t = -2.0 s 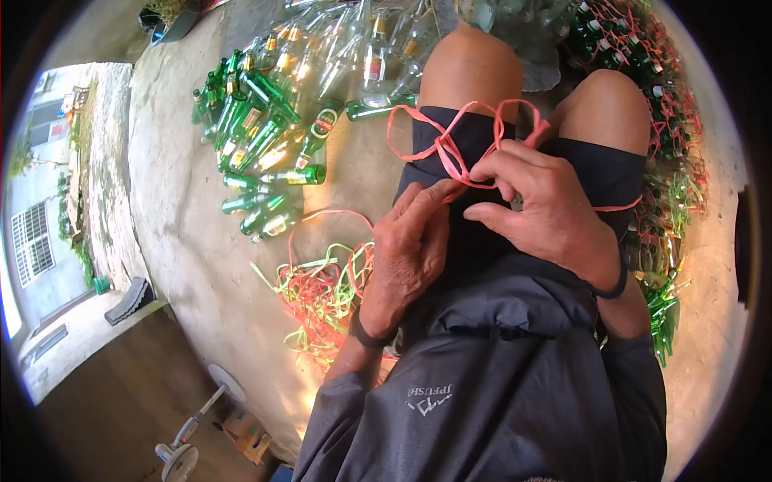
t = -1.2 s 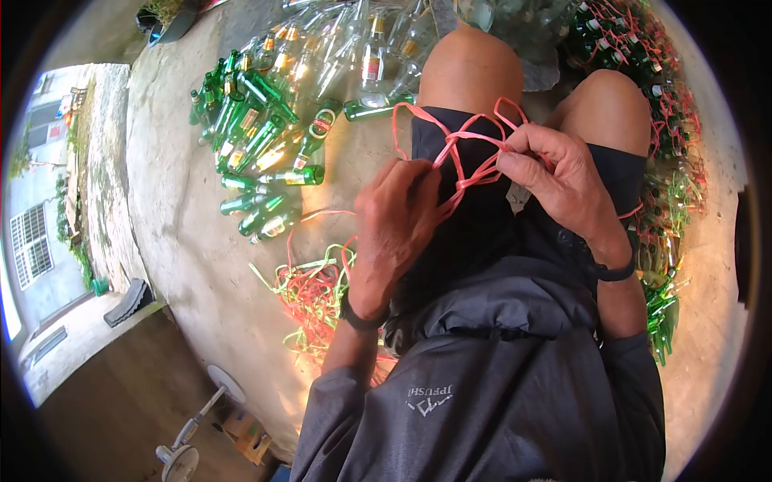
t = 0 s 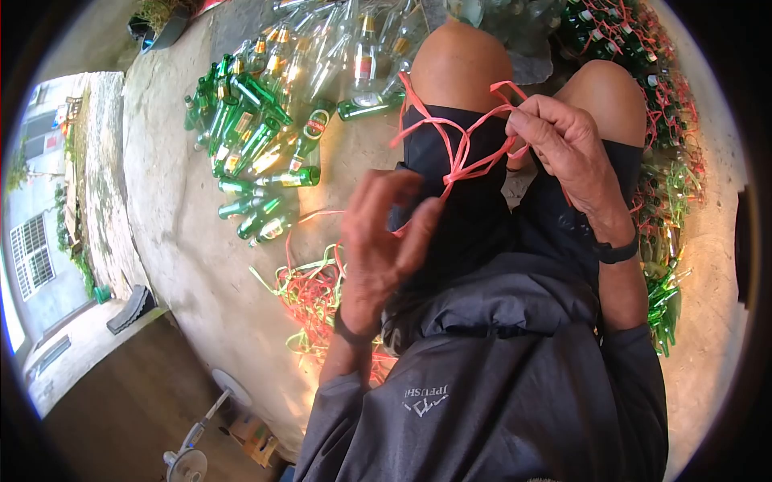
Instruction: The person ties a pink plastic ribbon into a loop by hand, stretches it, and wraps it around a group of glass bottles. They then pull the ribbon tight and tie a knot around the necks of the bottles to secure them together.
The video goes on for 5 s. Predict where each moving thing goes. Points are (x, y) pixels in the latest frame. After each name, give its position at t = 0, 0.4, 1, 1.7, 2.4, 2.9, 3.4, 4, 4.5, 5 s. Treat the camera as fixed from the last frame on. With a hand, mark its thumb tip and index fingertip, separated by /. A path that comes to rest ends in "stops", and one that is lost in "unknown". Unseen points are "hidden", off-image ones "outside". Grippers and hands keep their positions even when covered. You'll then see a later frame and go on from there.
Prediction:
pink plastic ribbon: (456, 159) (454, 152) (451, 159) (462, 165) (519, 149) (552, 150) (543, 150) (518, 158) (512, 165) (529, 159)
left hand: (427, 198)/(415, 178) (441, 195)/(432, 185) (445, 200)/(442, 187) (432, 252)/(430, 244) (373, 242)/(374, 241) (363, 219)/(363, 210) (508, 172)/(512, 153) (497, 166)/(501, 159) (478, 165)/(486, 156) (464, 163)/(471, 159)
right hand: (516, 115)/(515, 138) (510, 105)/(506, 107) (480, 178)/(494, 174) (503, 111)/(510, 116) (631, 53)/(616, 42) (667, 82)/(649, 63) (638, 102)/(620, 79) (559, 112)/(541, 106) (550, 133)/(527, 143) (598, 128)/(575, 149)

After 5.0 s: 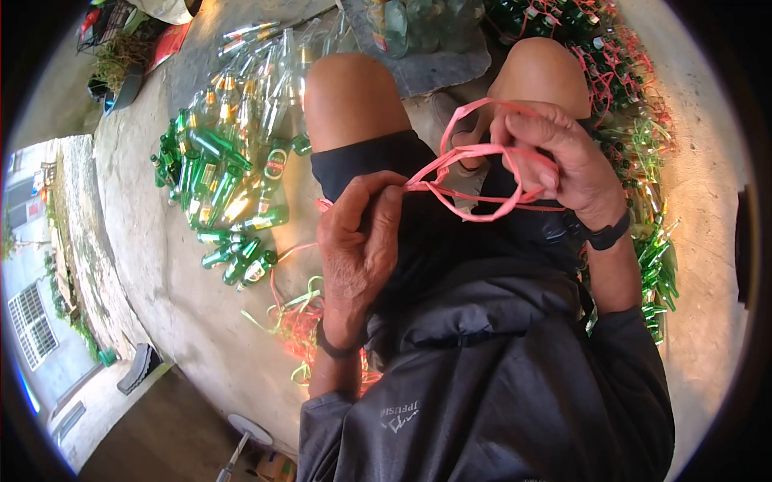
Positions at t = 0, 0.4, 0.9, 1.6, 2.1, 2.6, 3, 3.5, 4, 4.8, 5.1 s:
pink plastic ribbon: (452, 169) (461, 148) (444, 162) (459, 154) (461, 165) (505, 193) (496, 177) (516, 183) (510, 171) (498, 182) (500, 185)
left hand: (390, 188)/(398, 182) (376, 188)/(382, 186) (342, 185)/(346, 182) (321, 200)/(323, 195) (308, 192)/(301, 169) (490, 178)/(508, 158) (416, 132)/(430, 123) (514, 208)/(488, 202) (436, 109)/(459, 129) (440, 79)/(470, 92) (437, 79)/(466, 91)
right hand: (520, 116)/(500, 145) (553, 101)/(532, 113) (549, 141)/(540, 134) (569, 122)/(543, 111) (565, 128)/(539, 121) (514, 169)/(496, 157) (522, 168)/(505, 161) (539, 159)/(526, 153) (566, 155)/(553, 151) (556, 157)/(551, 133) (555, 180)/(553, 149)

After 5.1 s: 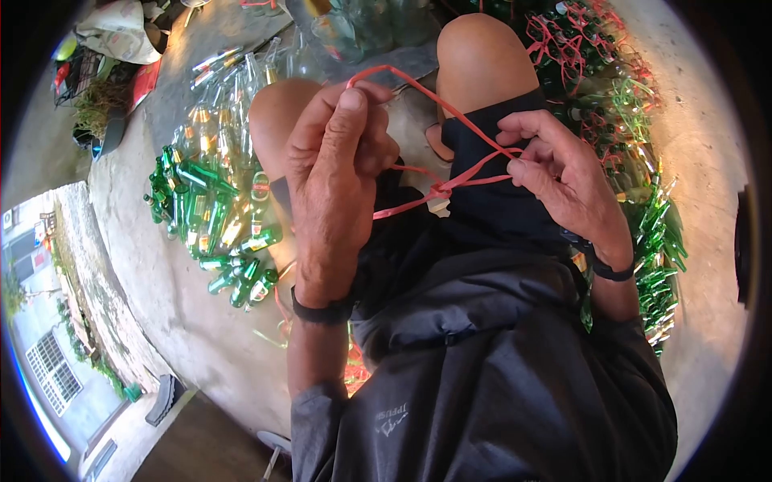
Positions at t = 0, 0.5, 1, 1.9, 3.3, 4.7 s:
pink plastic ribbon: (444, 183) (450, 190) (454, 170) (470, 155) (442, 157) (465, 173)
left hand: (347, 94)/(382, 96) (362, 101)/(402, 99) (399, 145)/(393, 120) (462, 185)/(455, 183) (426, 166)/(443, 167) (445, 192)/(450, 185)
right hand: (513, 163)/(506, 130) (488, 159)/(489, 152) (519, 120)/(503, 124) (532, 102)/(493, 108) (480, 172)/(478, 161) (496, 141)/(494, 130)

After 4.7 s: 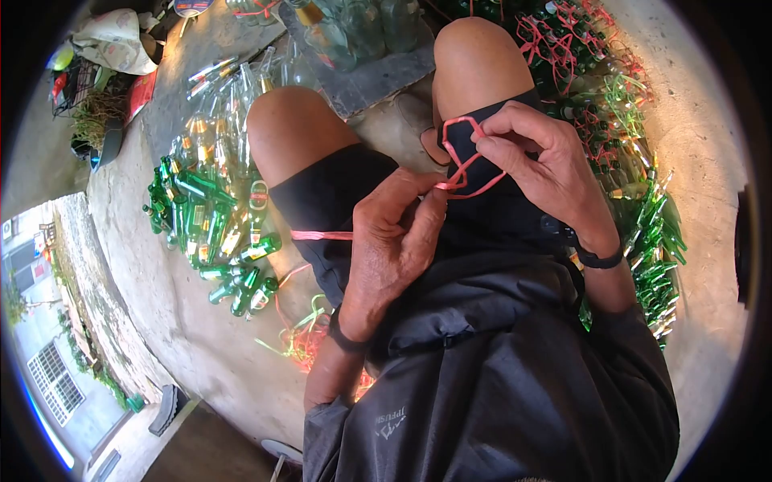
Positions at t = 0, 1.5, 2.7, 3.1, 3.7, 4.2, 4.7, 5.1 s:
pink plastic ribbon: (456, 175) (532, 173) (547, 135) (516, 129) (462, 121) (428, 107) (409, 110) (399, 109)
left hand: (437, 194)/(442, 188) (343, 145)/(349, 134) (324, 110)/(325, 99) (297, 117)/(301, 102) (232, 127)/(235, 114) (205, 131)/(206, 119) (180, 146)/(186, 137) (176, 144)/(176, 135)
right hand: (485, 142)/(484, 131) (702, 261)/(694, 247) unknown

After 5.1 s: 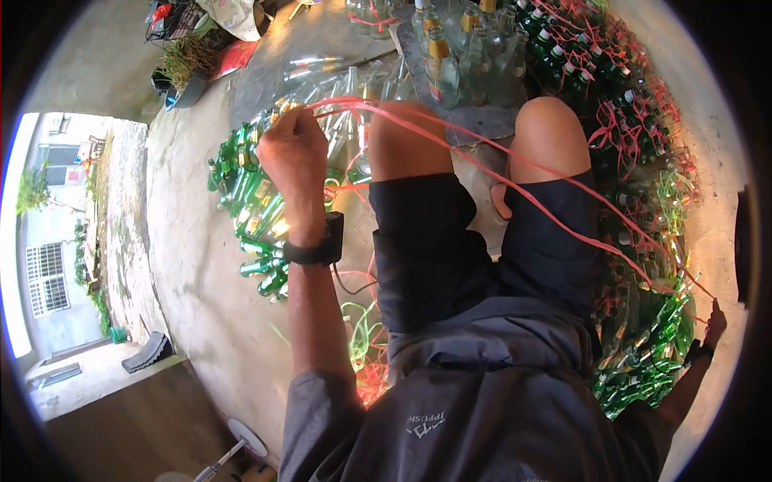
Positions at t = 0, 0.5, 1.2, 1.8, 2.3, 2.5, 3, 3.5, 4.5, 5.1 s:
pink plastic ribbon: (489, 157) (500, 131) (523, 150) (508, 128) (512, 144) (509, 156) (504, 168) (527, 184) (555, 167) (551, 196)
left hand: (304, 111)/(303, 103) (368, 112)/(363, 106) (434, 132)/(436, 125) (437, 136)/(437, 134) (480, 153)/(477, 152) (495, 162)/(493, 157) (493, 160)/(495, 156) (497, 155)/(500, 146) (552, 186)/(547, 190) (507, 151)/(510, 154)
right hand: (716, 296)/(715, 314) (688, 212)/(687, 197) (605, 233)/(609, 244) (676, 188)/(673, 185) (546, 170)/(548, 149) (526, 158)/(529, 142) (521, 189)/(529, 179) (552, 241)/(555, 230) (603, 142)/(590, 158) (586, 265)/(579, 252)

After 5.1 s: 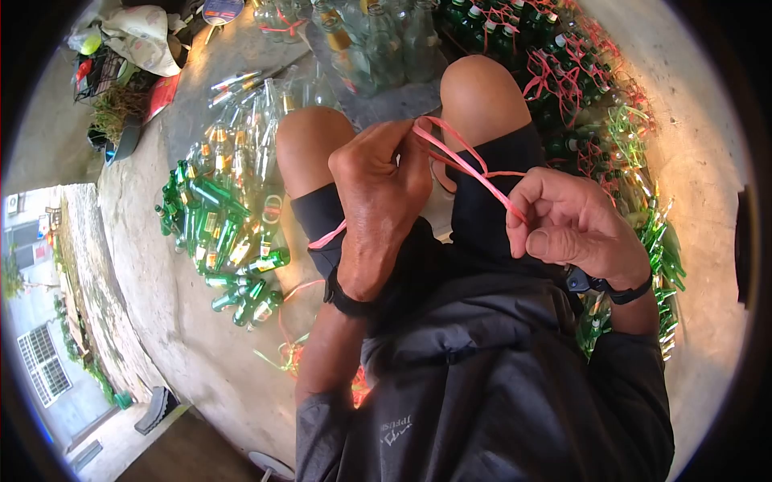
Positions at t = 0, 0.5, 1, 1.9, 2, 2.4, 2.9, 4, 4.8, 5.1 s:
pink plastic ribbon: (470, 169) (491, 160) (528, 119) (591, 144) (579, 135) (609, 153) (619, 156) (578, 107) (479, 102) (458, 92)
left hand: (414, 131)/(419, 133) (433, 135)/(430, 134) (461, 124)/(457, 124) (464, 93)/(462, 84) (455, 86)/(453, 77) (450, 85)/(445, 75) (449, 94)/(443, 87) (371, 69)/(369, 63) (263, 96)/(266, 96) (246, 100)/(248, 105)
right hand: (526, 240)/(517, 225) (572, 178)/(561, 202) (611, 114)/(597, 110) (672, 213)/(678, 210) (652, 200)/(667, 202) (696, 233)/(705, 236) (712, 235)/(721, 227) unknown

